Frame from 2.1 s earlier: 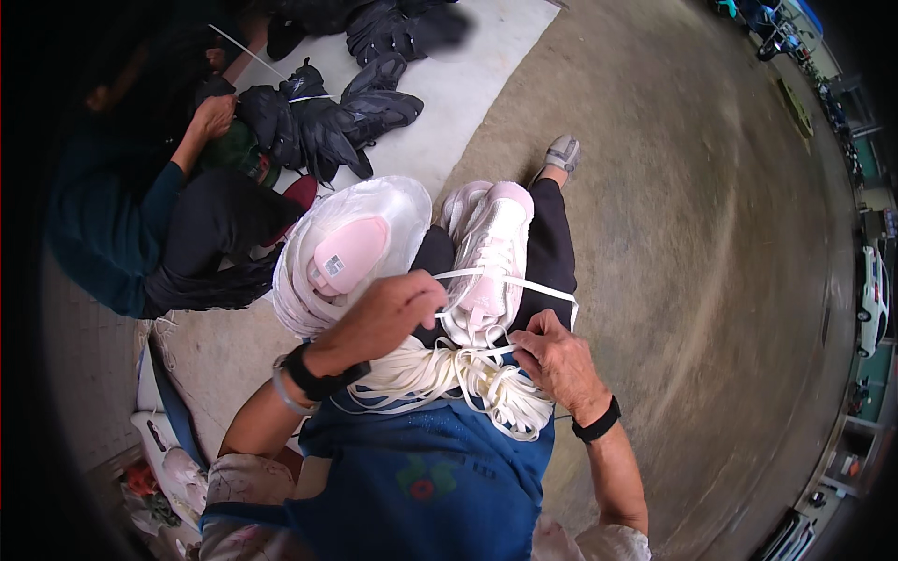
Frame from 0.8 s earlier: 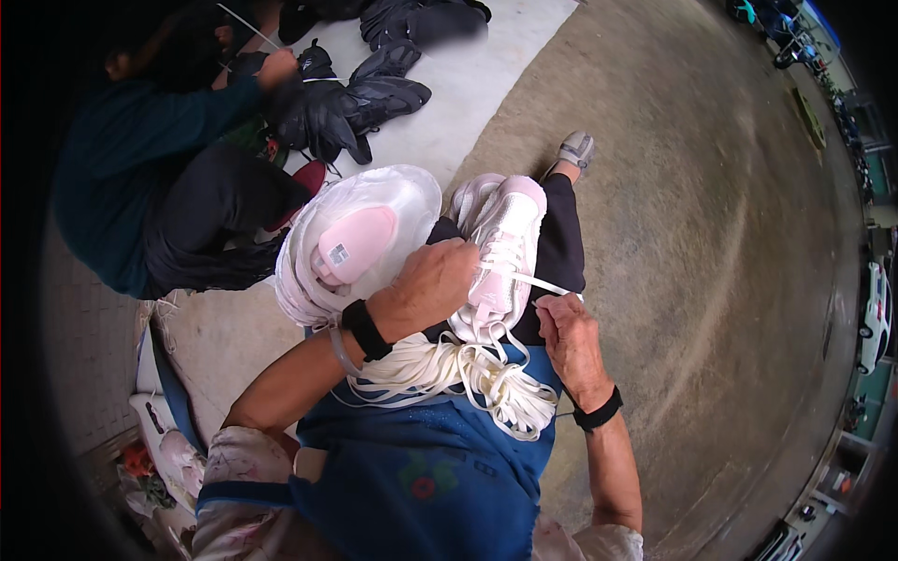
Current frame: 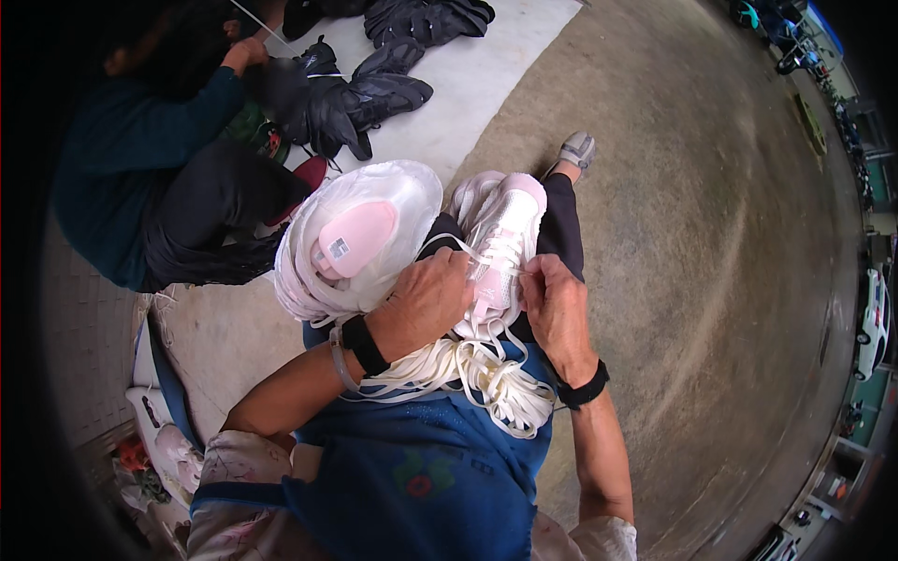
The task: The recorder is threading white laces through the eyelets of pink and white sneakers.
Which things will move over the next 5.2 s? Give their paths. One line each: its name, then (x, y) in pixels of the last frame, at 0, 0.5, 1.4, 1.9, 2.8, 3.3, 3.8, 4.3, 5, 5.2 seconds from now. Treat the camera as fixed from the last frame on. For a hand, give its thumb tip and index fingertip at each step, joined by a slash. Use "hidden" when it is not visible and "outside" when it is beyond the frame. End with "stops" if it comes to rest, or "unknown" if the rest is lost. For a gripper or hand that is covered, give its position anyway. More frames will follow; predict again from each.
white shoelace: (494, 265) (500, 268) (496, 232) hidden hidden (473, 271) (503, 285) (504, 269) (504, 329) (501, 315)
pink and white sneaker upper: (502, 255) (501, 254) (505, 225) (506, 224) (508, 186) (490, 243) (510, 249) (502, 250) stops
left hand: (464, 287)/(460, 267) (459, 278)/(468, 263) (501, 278)/(502, 267) (517, 272)/(523, 256) (527, 248)/(525, 213) (462, 310)/(472, 321) (503, 289)/(511, 315) (499, 263)/(503, 294) (502, 453)/(497, 443) (471, 391)/(466, 389)
right hand: (532, 273)/(533, 273) (519, 294)/(531, 284) (519, 289)/(525, 281) (509, 285)/(512, 279) (469, 254)/(480, 244) (496, 342)/(488, 337) (469, 383)/(469, 373) (512, 292)/(526, 295) (502, 298)/(474, 307) (502, 333)/(485, 337)

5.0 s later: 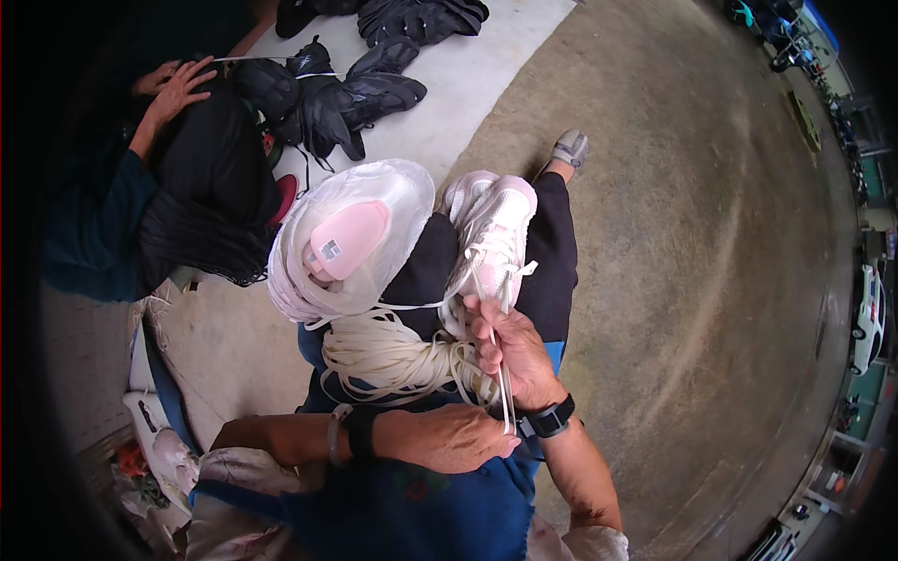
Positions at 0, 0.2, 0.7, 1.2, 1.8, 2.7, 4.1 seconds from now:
white shoelace: (500, 330) (497, 315) (491, 284) (488, 281) (487, 277) (484, 279) (496, 268)
left hand: (500, 454)/(494, 443) (468, 392)/(462, 390) (468, 257)/(463, 250) (456, 272)/(457, 264) (462, 254)/(454, 255) (456, 255)/(452, 252) (465, 258)/(459, 253)
right hand: (497, 299)/(469, 308) (498, 333)/(481, 338) (464, 316)/(447, 325) (460, 311)/(443, 325) (461, 307)/(444, 322) (437, 356)/(425, 372) (523, 273)/(523, 280)

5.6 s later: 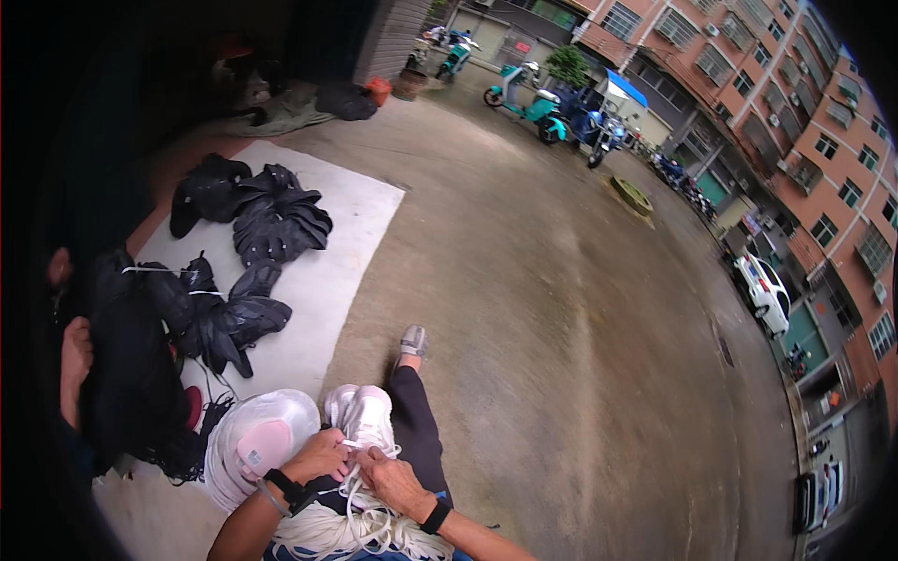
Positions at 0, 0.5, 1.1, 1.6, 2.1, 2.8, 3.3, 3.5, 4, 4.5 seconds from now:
white shoelace: (362, 450) (375, 456) (380, 445) (364, 462) (363, 461) (351, 471) (379, 468) (364, 472) (350, 458) (382, 502)
left hand: (347, 450)/(348, 452) (343, 443)/(339, 434) (347, 444)/(348, 446) (334, 433)/(337, 433) (364, 476)/(369, 490) (331, 501)/(331, 495) (356, 471)/(361, 458) (373, 464)/(373, 446) (319, 434)/(339, 456) outside/(417, 556)
right hand: (365, 474)/(359, 459) (396, 455)/(391, 457) (413, 425)/(407, 419) (397, 496)/(381, 485) (392, 519)/(381, 510) (378, 472)/(372, 462) (385, 439)/(377, 438) (352, 463)/(344, 454) (378, 504)/(378, 496) (376, 483)/(360, 492)

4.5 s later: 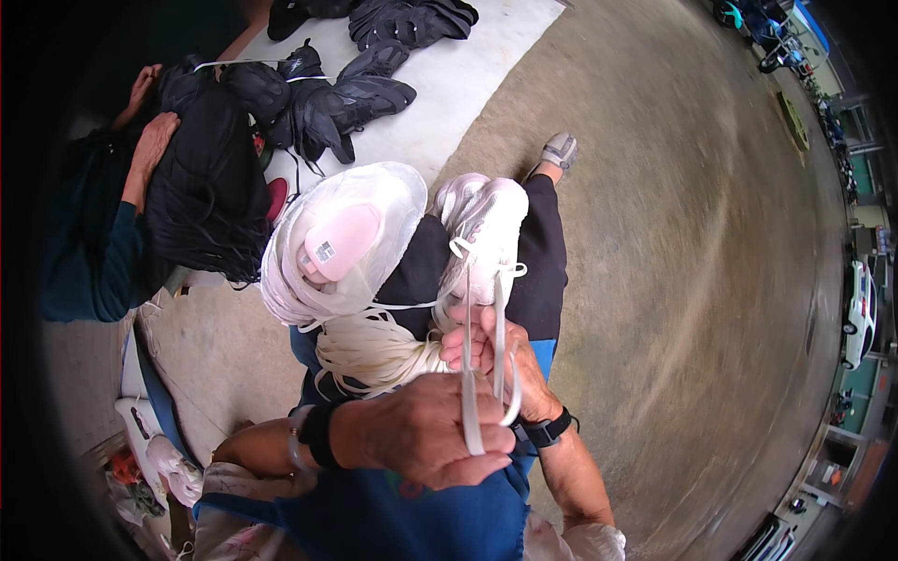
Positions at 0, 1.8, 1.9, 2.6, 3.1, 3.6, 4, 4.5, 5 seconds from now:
white shoelace: (484, 344) (476, 276) (477, 276) (483, 274) (481, 271) (476, 281) (485, 267) (491, 274) (494, 274)
left hand: (494, 462)/(506, 446) (433, 270)/(426, 267) (435, 265)/(428, 267) (447, 257)/(448, 234) (440, 256)/(436, 251) (414, 255)/(415, 249) (402, 280)/(405, 279) (431, 271)/(432, 267) (446, 258)/(445, 261)
right hand: (482, 313)/(453, 317) (516, 277)/(523, 273) (522, 274)/(527, 274) (515, 300)/(523, 286) (526, 299)/(524, 292) (546, 311)/(547, 298) (559, 316)/(558, 308) (513, 333)/(515, 321) (534, 325)/(534, 318)

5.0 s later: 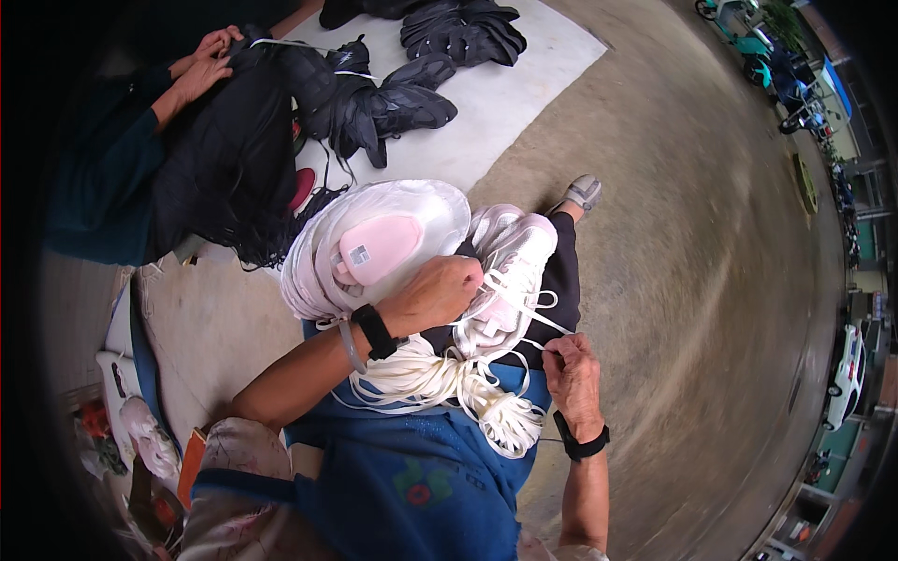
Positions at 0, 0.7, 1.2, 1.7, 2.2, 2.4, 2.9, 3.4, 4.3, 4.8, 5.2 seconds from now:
right hand: (545, 355)/(546, 349) (543, 332)/(543, 327) (546, 328)/(546, 323) (537, 317)/(537, 318) (535, 322)/(536, 319) (546, 329)/(545, 332) (553, 332)/(550, 337) (540, 332)/(541, 327) (529, 326)/(532, 324) (518, 335)/(536, 327) (527, 334)/(540, 325)

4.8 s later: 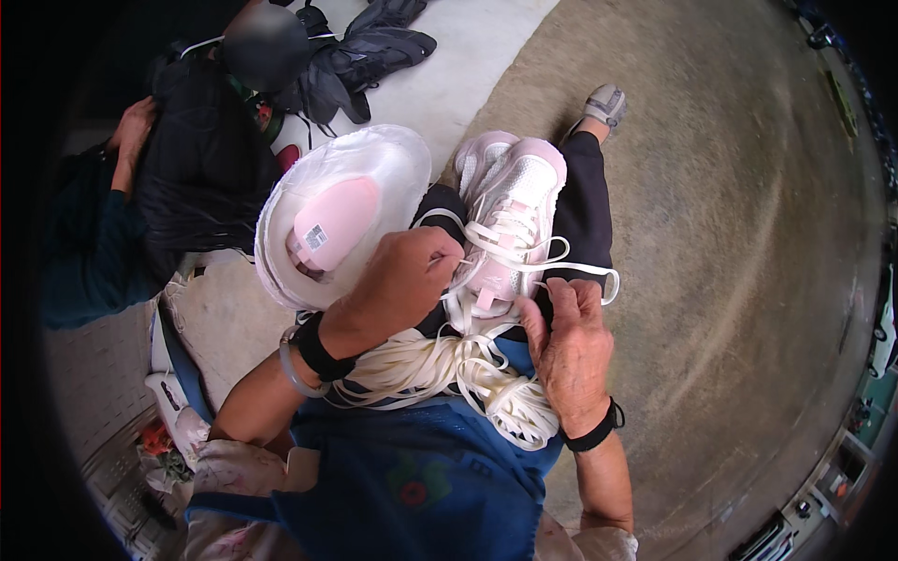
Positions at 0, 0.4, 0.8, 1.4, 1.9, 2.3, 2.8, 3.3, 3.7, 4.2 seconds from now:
white shoelace: (516, 264) (517, 265) (520, 266) (521, 263) (548, 261) (538, 259) (533, 261) (504, 218) (518, 262) (511, 239)
left hand: (451, 257)/(450, 262) (455, 254)/(455, 256) (469, 258)/(464, 254) (475, 281)/(457, 258) (465, 278)/(468, 256) (475, 283)/(476, 272) (490, 255)/(487, 249) (513, 151)/(514, 148) (473, 239)/(482, 214) (486, 247)/(479, 233)
right hand: (525, 304)/(549, 289) (538, 301)/(555, 287) (542, 289)/(546, 284) (525, 297)/(548, 293) (526, 293)/(534, 283) (508, 291)/(515, 282) (507, 266)/(517, 255) (556, 195)/(542, 206) (584, 244)/(580, 230) (560, 256)/(561, 243)

